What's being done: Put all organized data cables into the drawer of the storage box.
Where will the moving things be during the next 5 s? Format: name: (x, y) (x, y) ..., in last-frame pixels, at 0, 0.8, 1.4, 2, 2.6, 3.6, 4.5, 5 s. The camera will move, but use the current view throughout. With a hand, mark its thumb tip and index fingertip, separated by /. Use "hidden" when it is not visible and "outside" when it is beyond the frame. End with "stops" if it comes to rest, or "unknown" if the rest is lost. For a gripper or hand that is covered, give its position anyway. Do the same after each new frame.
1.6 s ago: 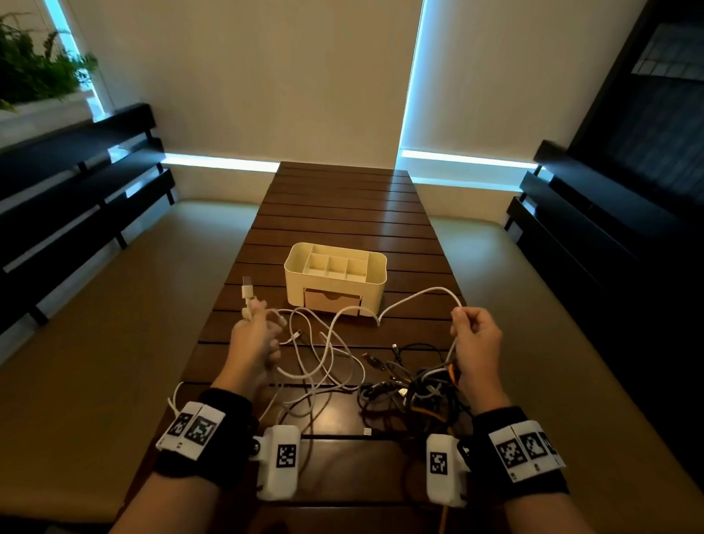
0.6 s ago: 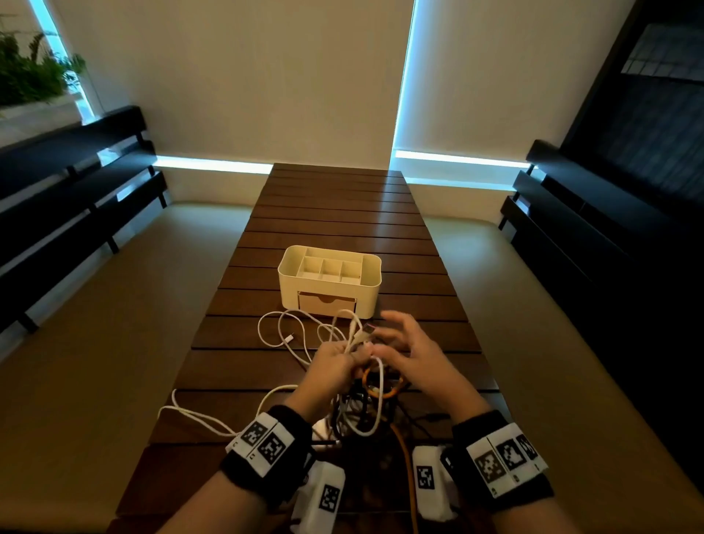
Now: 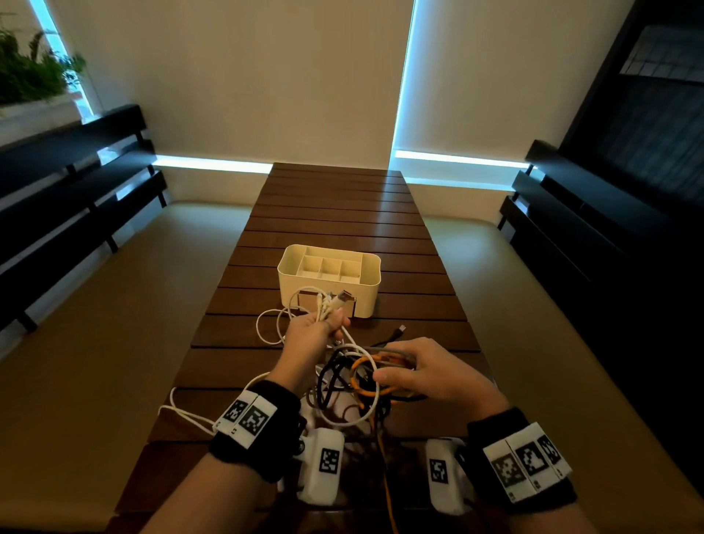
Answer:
bunch of mostly white data cables: (328, 336) (342, 353) (267, 338) (356, 370) (338, 359) (326, 320) (339, 346) (318, 357)
tangle of black data cables: (357, 380) (396, 370) (416, 406) (418, 398) (412, 391) (371, 380) (364, 396) (364, 396)
orange data cable: (372, 380) (412, 342) (438, 395) (442, 385) (442, 369) (382, 429) (387, 445) (387, 445)
left hand: (343, 310)/(352, 323) (373, 354)/(375, 367) (211, 247)/(232, 270) (384, 365)/(379, 379) (362, 347)/(362, 345) (342, 286)/(338, 277) (359, 357)/(354, 350) (323, 364)/(319, 368)
right hand: (370, 373)/(373, 372) (419, 303)/(414, 301) (457, 350)/(449, 343) (438, 357)/(436, 354) (443, 349)/(436, 340) (374, 331)/(371, 339) (431, 266)/(414, 280) (557, 206)/(519, 206)

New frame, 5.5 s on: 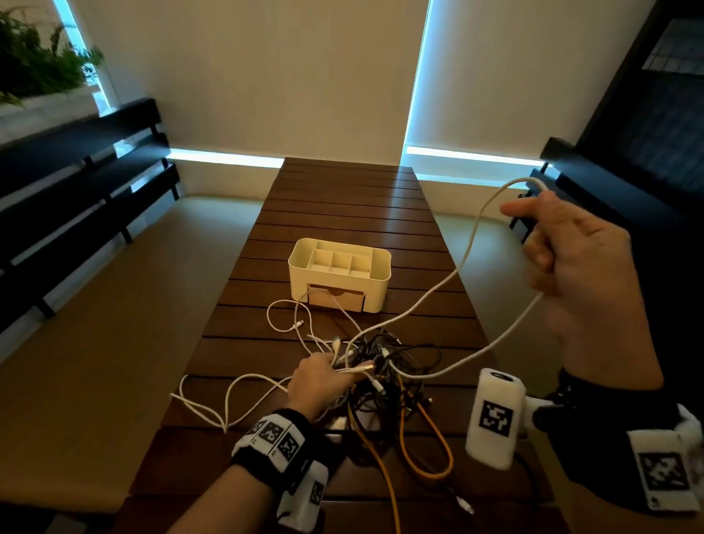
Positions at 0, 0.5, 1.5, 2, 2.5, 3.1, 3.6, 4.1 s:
bunch of mostly white data cables: (336, 358) (319, 369) (170, 304) (278, 360) (311, 365) (334, 345) (341, 343) (328, 337)
tangle of black data cables: (376, 385) (376, 385) (376, 385) (354, 387) (361, 382) (359, 397) (362, 401) (362, 383)
left hand: (373, 363)/(346, 380) (324, 383)/(320, 380) (97, 192)/(111, 222) (274, 301)/(295, 304) (327, 331)/(338, 341) (358, 323)/(371, 320) (356, 324)/(378, 323) (319, 289)/(350, 324)
right hand: (550, 189)/(507, 202) (585, 183)/(558, 213) (244, 525)/(252, 506) (390, 345)/(377, 333) (383, 327)/(372, 331) (352, 330)/(345, 318) (344, 330)/(380, 325) (354, 362)/(349, 336)

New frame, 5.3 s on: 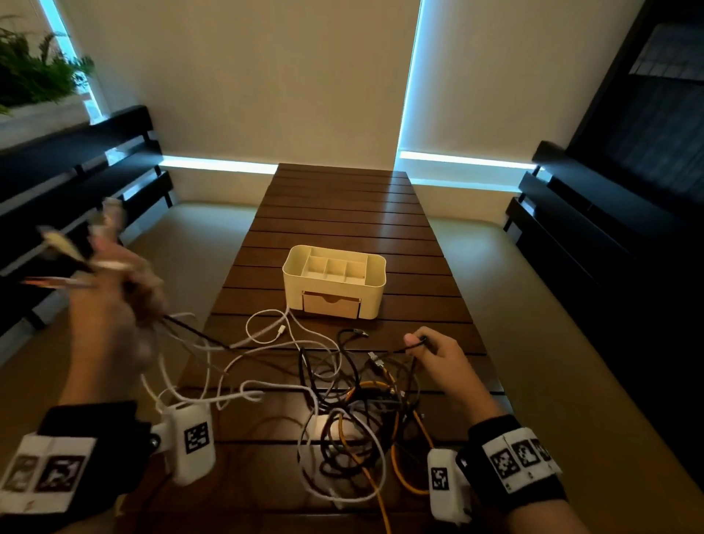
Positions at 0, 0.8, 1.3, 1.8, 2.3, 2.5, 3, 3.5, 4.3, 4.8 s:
bunch of mostly white data cables: (176, 341) (331, 398) (212, 331) (195, 330) (228, 340) (259, 336) (330, 355) (324, 329) (301, 322) (263, 316)
tangle of black data cables: (357, 407) (358, 421) (347, 414) (342, 420) (339, 417) (344, 409) (354, 421) (348, 408) (352, 401) (351, 408)
left hand: (114, 249)/(125, 276) (400, 390)/(386, 401) (169, 217)/(165, 253) (138, 202)/(129, 252) (222, 243)/(238, 272) (279, 283)/(255, 269) (352, 330)/(355, 306) (336, 288)/(329, 259) (295, 264)/(291, 235) (235, 238)/(231, 217)
right hand: (403, 335)/(406, 354) (371, 344)/(368, 334) (389, 380)/(396, 395) (392, 354)/(393, 342) (355, 371)/(352, 387) (373, 340)/(370, 352) (352, 352)/(342, 345) (352, 339)/(346, 315) (373, 322)/(384, 322) (439, 334)/(442, 362)

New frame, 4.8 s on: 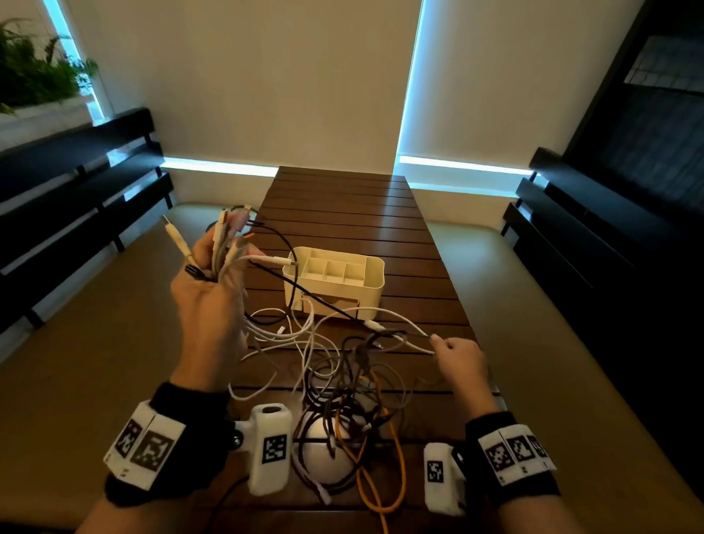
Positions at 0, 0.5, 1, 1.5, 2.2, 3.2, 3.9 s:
bunch of mostly white data cables: (264, 314) (246, 312) (227, 308) (207, 304) (227, 346) (284, 362) (320, 409)
tangle of black data cables: (350, 402) (344, 411) (353, 407) (354, 414) (397, 415) (417, 406) (417, 406)
orange data cable: (376, 457) (376, 457) (376, 457) (376, 457) (399, 461) (391, 475) (402, 460)
left hand: (240, 237)/(236, 217) (213, 224)/(227, 220) unknown
right hand: (436, 334)/(438, 362) (450, 396)/(458, 409) (329, 434)/(317, 420) (374, 386)/(370, 393) (413, 409)/(417, 381) (391, 464)/(377, 468) (404, 516)/(384, 507)

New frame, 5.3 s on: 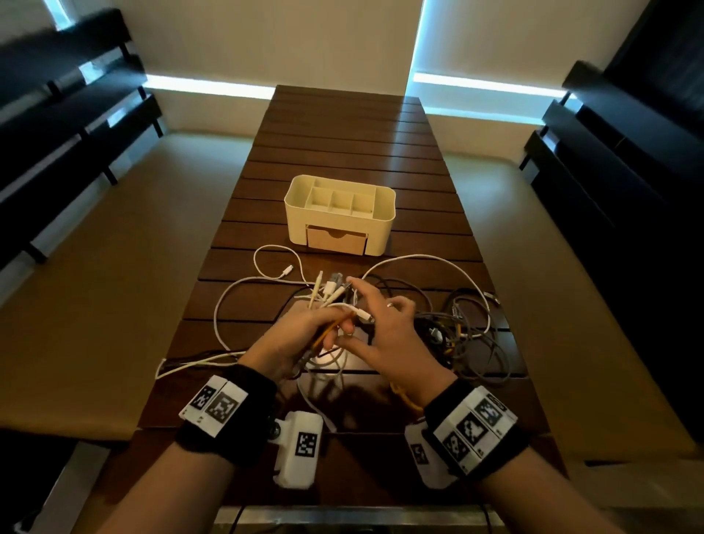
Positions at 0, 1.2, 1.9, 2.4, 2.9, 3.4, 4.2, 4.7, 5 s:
bunch of mostly white data cables: (324, 319) (319, 287) (334, 286) (292, 266) (299, 274) (334, 281) (282, 273) (328, 286) (253, 253)
orange data cable: (347, 347) (358, 371) (361, 365) (319, 305) (344, 320) (377, 277) (360, 267) (369, 262) (303, 252)
left hand: (348, 304)/(354, 332) (340, 246)/(367, 284) (363, 280)/(364, 302) (250, 194)/(279, 238) (340, 243)/(323, 262) (375, 255)/(359, 272) (300, 226)/(300, 230) (360, 251)/(374, 261) (215, 154)/(239, 166)
right hand: (335, 335)/(344, 280) (357, 292)/(364, 269) (349, 259)/(349, 245) (331, 321)/(351, 280) (376, 311)/(370, 307) (374, 280)/(373, 284) (406, 287)/(404, 296) (368, 287)/(365, 300) (374, 322)/(377, 337)

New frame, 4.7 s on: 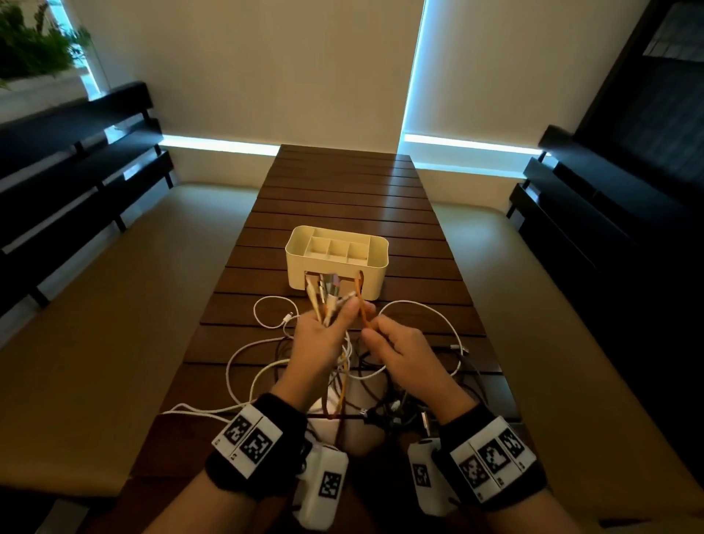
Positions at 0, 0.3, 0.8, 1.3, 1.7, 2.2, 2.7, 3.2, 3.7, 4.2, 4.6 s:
bunch of mostly white data cables: (324, 330) (258, 301) (180, 293) (290, 365) (287, 354) (319, 347) (328, 347) (334, 345) (300, 323) (294, 317) (333, 344)
tangle of black data cables: (416, 394) (416, 394) (416, 394) (416, 394) (413, 389) (391, 399) (392, 393) (398, 393) (403, 389) (399, 389) (397, 390)
orange data cable: (361, 308) (303, 299) (257, 362) (275, 344) (270, 338) (284, 329) (290, 330) (291, 330) (327, 355) (304, 360) (288, 333)
left hand: (353, 298)/(367, 307) (229, 216)/(250, 227) (172, 202)/(164, 227) (332, 330)/(331, 352) (327, 327)/(330, 334) (351, 313)/(346, 297) (366, 322)/(382, 331) (366, 319)/(385, 315) (305, 274)/(323, 298) (331, 290)/(323, 293) (386, 338)/(364, 357)
right hand: (361, 331)/(358, 343) (368, 366)/(371, 380) (313, 407)/(310, 404) (362, 398)/(350, 397) (367, 421)/(363, 416) (392, 314)/(377, 291) (390, 318)/(390, 322) (365, 336)/(358, 323) (375, 361)/(372, 376) (392, 346)/(387, 356) (380, 342)/(373, 343)

